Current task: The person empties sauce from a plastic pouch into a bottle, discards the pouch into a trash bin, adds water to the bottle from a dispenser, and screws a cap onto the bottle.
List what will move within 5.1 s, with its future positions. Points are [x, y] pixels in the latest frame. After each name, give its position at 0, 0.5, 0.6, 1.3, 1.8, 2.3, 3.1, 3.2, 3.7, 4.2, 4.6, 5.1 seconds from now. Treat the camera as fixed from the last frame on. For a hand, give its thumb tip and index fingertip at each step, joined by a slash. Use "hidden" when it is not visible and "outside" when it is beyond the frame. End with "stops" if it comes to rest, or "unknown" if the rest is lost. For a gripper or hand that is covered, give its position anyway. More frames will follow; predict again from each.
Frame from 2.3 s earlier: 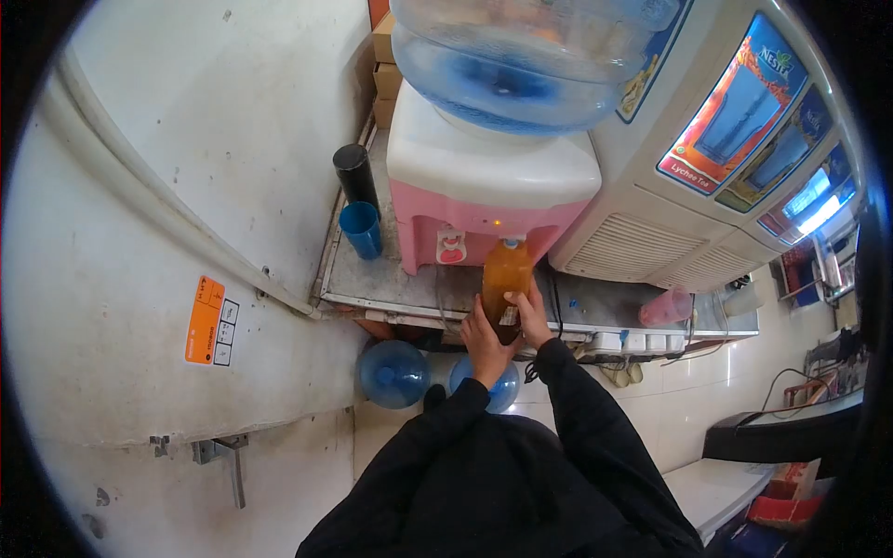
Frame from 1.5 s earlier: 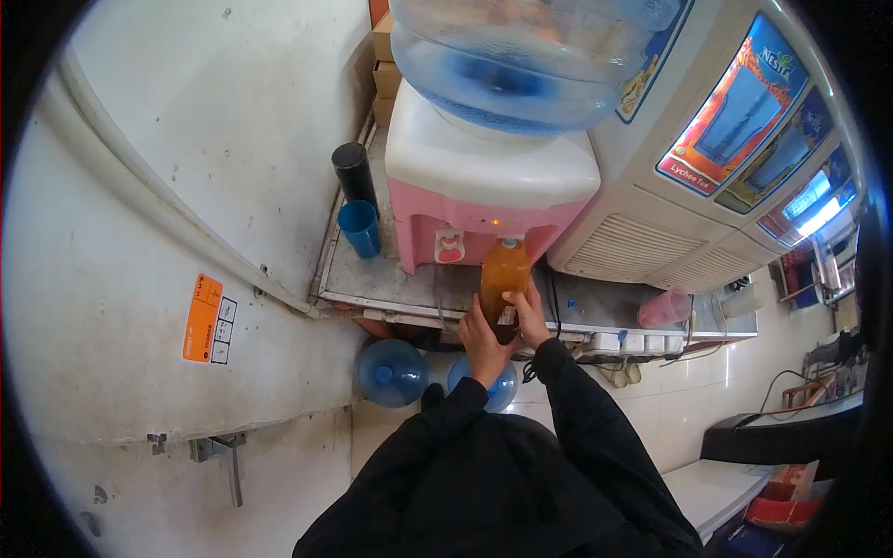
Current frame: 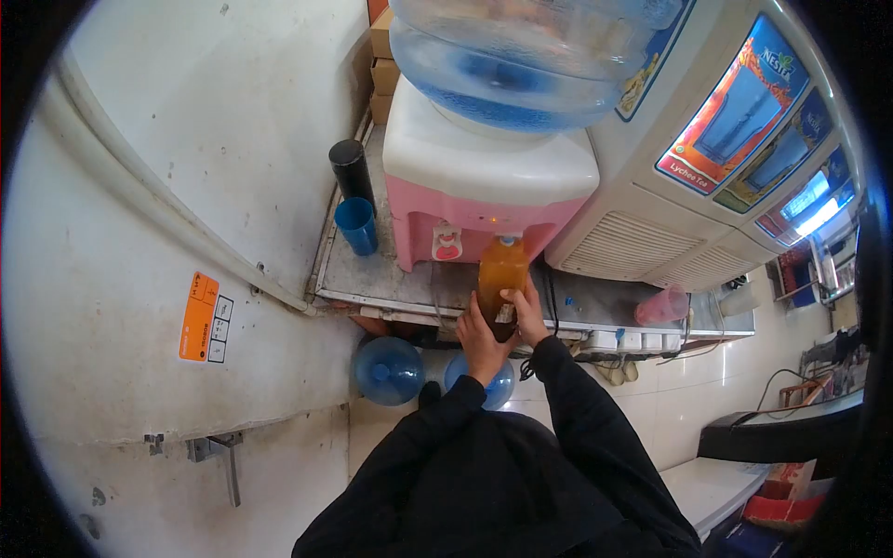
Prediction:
translucent sauce squeeze bottle: [501, 285] [501, 284] [501, 284] [501, 285] [497, 295] [504, 318] [511, 312] [513, 310] [508, 304] [499, 300] [503, 280] [501, 280]
left hand: [519, 330]/[473, 294] [520, 331]/[473, 293] [519, 331]/[473, 293] [517, 332]/[471, 293] [507, 345]/[468, 304] [503, 354]/[465, 315] [514, 349]/[468, 305] [515, 347]/[468, 303] [510, 346]/[462, 302] [510, 346]/[467, 306] [514, 330]/[472, 291] [514, 330]/[472, 291]
right hand: [504, 292]/[507, 265] [504, 291]/[506, 269] [505, 291]/[506, 268] [503, 292]/[506, 267] [497, 306]/[505, 279] [493, 346]/[514, 303] [493, 352]/[524, 291] [494, 353]/[526, 290] [485, 340]/[518, 286] [487, 312]/[509, 280] [494, 287]/[514, 260] [492, 287]/[514, 259]

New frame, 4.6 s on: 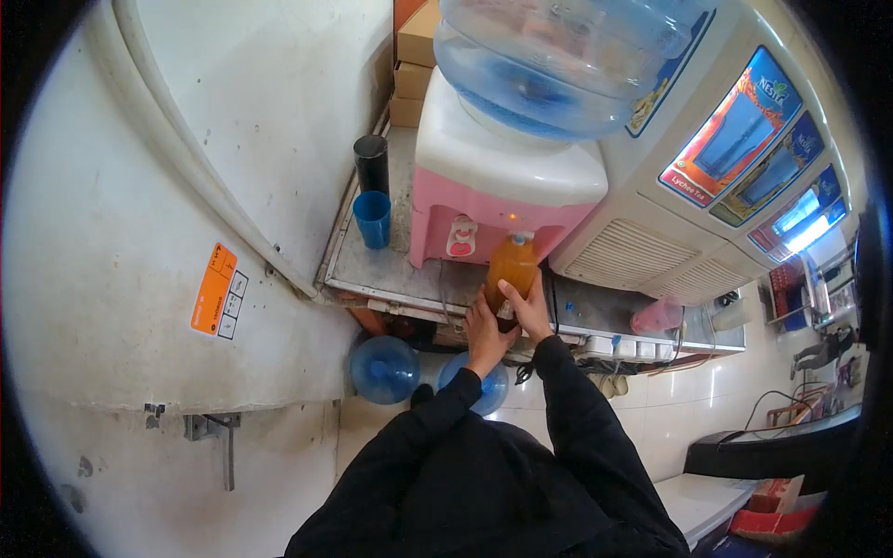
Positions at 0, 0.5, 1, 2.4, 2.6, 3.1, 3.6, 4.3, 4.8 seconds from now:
translucent sauce squeeze bottle: [511, 279] [509, 279] [507, 285] [703, 414] [739, 449] [779, 443] [802, 398] [796, 324] [790, 250]
left hand: [518, 328]/[480, 288] [517, 329]/[480, 288] [513, 336]/[475, 297] [674, 454]/[674, 399] [706, 480]/[719, 432] [754, 471]/[775, 424] [790, 411]/[799, 377] [793, 335]/[792, 324] [786, 258]/[783, 246]
right hand: [503, 284]/[522, 261] [501, 284]/[522, 260] [497, 294]/[518, 270] [670, 454]/[722, 398] [709, 492]/[762, 440] [762, 473]/[790, 441] [800, 398]/[813, 394] [798, 327]/[803, 316] [793, 249]/[792, 240]

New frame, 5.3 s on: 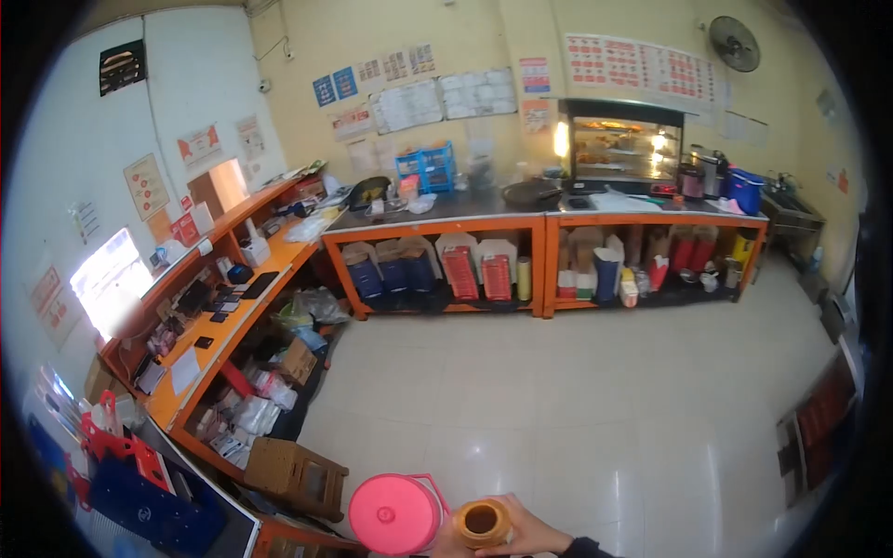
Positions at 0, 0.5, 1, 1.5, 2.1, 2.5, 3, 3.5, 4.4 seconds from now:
translucent sauce squeeze bottle: [481, 525] [445, 332] [445, 245] [415, 221] [425, 196] [444, 192] [450, 195] [448, 186] [456, 196]
purple nozzle cap with tethered stopper: hidden hidden [423, 205] [423, 205] [427, 180] [438, 173] [445, 175] stops
left hand: [498, 541]/[480, 511] [462, 349]/[443, 337] [458, 246]/[446, 243] [426, 221]/[416, 220] [429, 197]/[422, 194] [447, 194]/[443, 191] [453, 195]/[450, 193] [451, 198]/[450, 192] [459, 199]/[456, 194]
right hand: [478, 556]/[477, 503] [450, 335]/[445, 310] [474, 244]/[479, 240] [429, 202]/[434, 197] [428, 180]/[428, 180] [440, 176]/[439, 172] [445, 180]/[444, 174] [445, 181]/[446, 173] [447, 182]/[451, 171]

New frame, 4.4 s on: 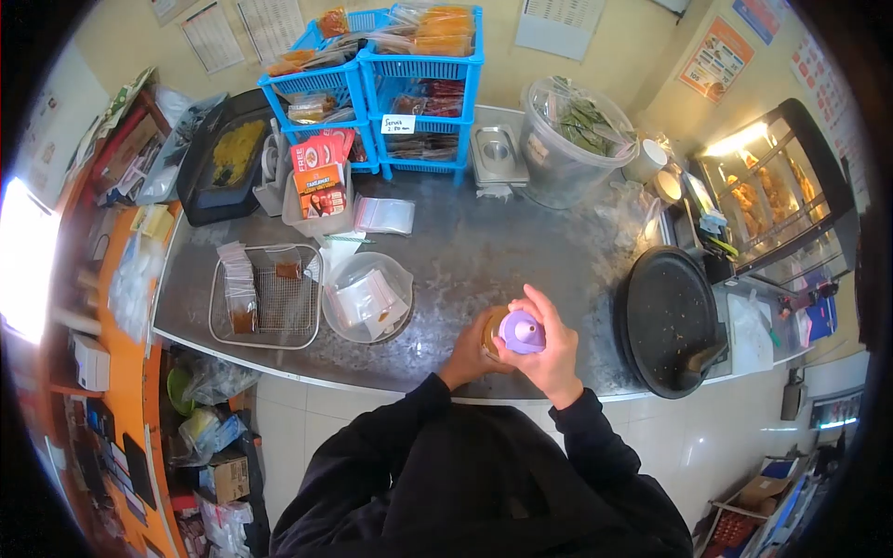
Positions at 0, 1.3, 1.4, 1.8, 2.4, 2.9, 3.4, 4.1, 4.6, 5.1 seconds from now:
translucent sauce squeeze bottle: [505, 336] [507, 336] [506, 336] [511, 329] [489, 347] [518, 334] [533, 321] [494, 339] [486, 326] [491, 327]
purple nozzle cap with tethered stopper: [523, 332] [525, 331] [526, 333] [530, 290] [557, 290] [587, 277] [554, 292] [509, 312] [508, 305] [515, 295]
left hand: [516, 366]/[503, 308] [524, 366]/[504, 308] [521, 364]/[503, 308] [512, 372]/[489, 329] [406, 342]/[461, 334] [408, 348]/[468, 341] [421, 360]/[480, 349] [452, 320]/[480, 318] [456, 315]/[475, 315] [459, 316]/[475, 315]
right hand: [496, 339]/[528, 286] [525, 333]/[535, 330] [519, 338]/[536, 329] [508, 313]/[545, 273] [532, 318]/[566, 271] [579, 289]/[577, 265] [578, 283]/[558, 272] [511, 336]/[534, 304] [529, 297]/[526, 295] [532, 332]/[584, 291]

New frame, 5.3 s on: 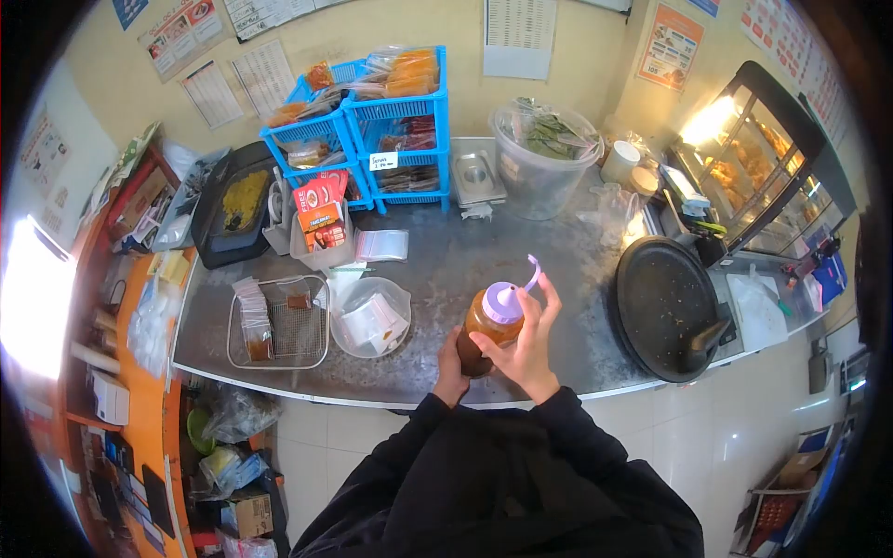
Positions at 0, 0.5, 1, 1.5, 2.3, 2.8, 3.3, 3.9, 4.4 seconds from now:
translucent sauce squeeze bottle: [487, 333] [484, 329] [534, 288] [486, 337] [533, 294] [504, 329] [462, 367] [484, 327] [535, 326]
purple nozzle cap with tethered stopper: [504, 301] [507, 297] [524, 288] [541, 278] hidden hidden [497, 329] [540, 289] [540, 268]
left hand: [452, 327]/[465, 327] [449, 324]/[464, 325] [421, 310]/[463, 286] [414, 349]/[459, 348] [376, 368]/[460, 349] [391, 356]/[465, 349] [427, 356]/[471, 358] [434, 346]/[454, 319] [400, 386]/[428, 312]
right hand: [476, 334]/[522, 286] [477, 321]/[521, 275] [572, 252]/[551, 242] [534, 290]/[547, 260] [547, 285]/[522, 279] [542, 285]/[520, 273] [470, 379]/[495, 288] [471, 326]/[562, 258] [561, 283]/[534, 272]

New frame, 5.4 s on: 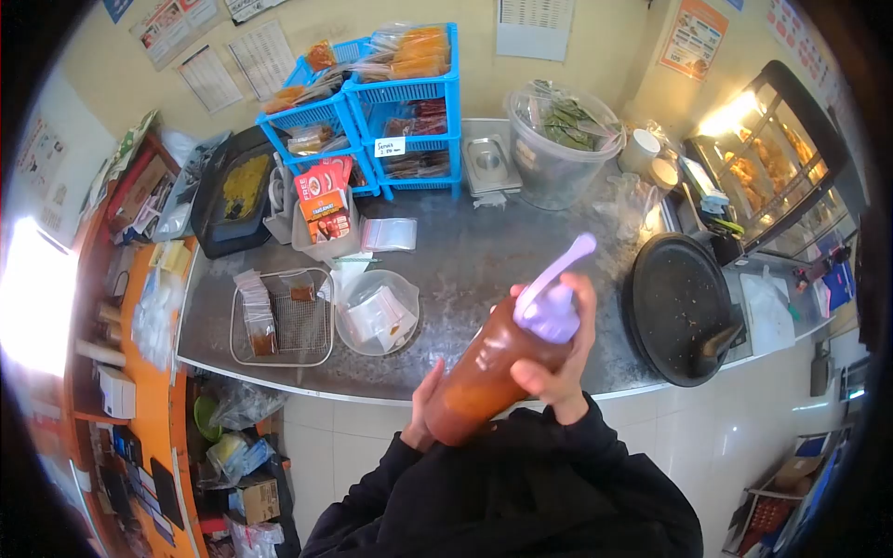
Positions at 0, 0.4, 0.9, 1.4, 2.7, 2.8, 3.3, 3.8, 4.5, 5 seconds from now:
translucent sauce squeeze bottle: [491, 371] [577, 292] [501, 341] [488, 345] [537, 299] [540, 299] [542, 289] [523, 307] [503, 297] [499, 293]
purple nozzle cap with tethered stopper: [548, 311] [562, 295] [578, 276] [533, 270] [602, 234] [603, 233] [579, 219] [535, 289] [505, 275] [495, 275]
left hand: [425, 359]/[487, 360] [412, 391]/[483, 362] [402, 361]/[461, 356] [419, 347]/[473, 346] [534, 349]/[472, 326] [533, 350]/[476, 328] [537, 359]/[487, 315] [526, 335]/[499, 295] [503, 329]/[485, 278] [494, 326]/[488, 295]
right hand: [539, 340]/[563, 268] [576, 282]/[555, 273] [553, 304]/[570, 263] [498, 314]/[526, 252] [562, 324]/[579, 253] [567, 320]/[579, 251] [546, 308]/[585, 227] [495, 322]/[562, 269] [511, 340]/[550, 291] [511, 317]/[531, 286]

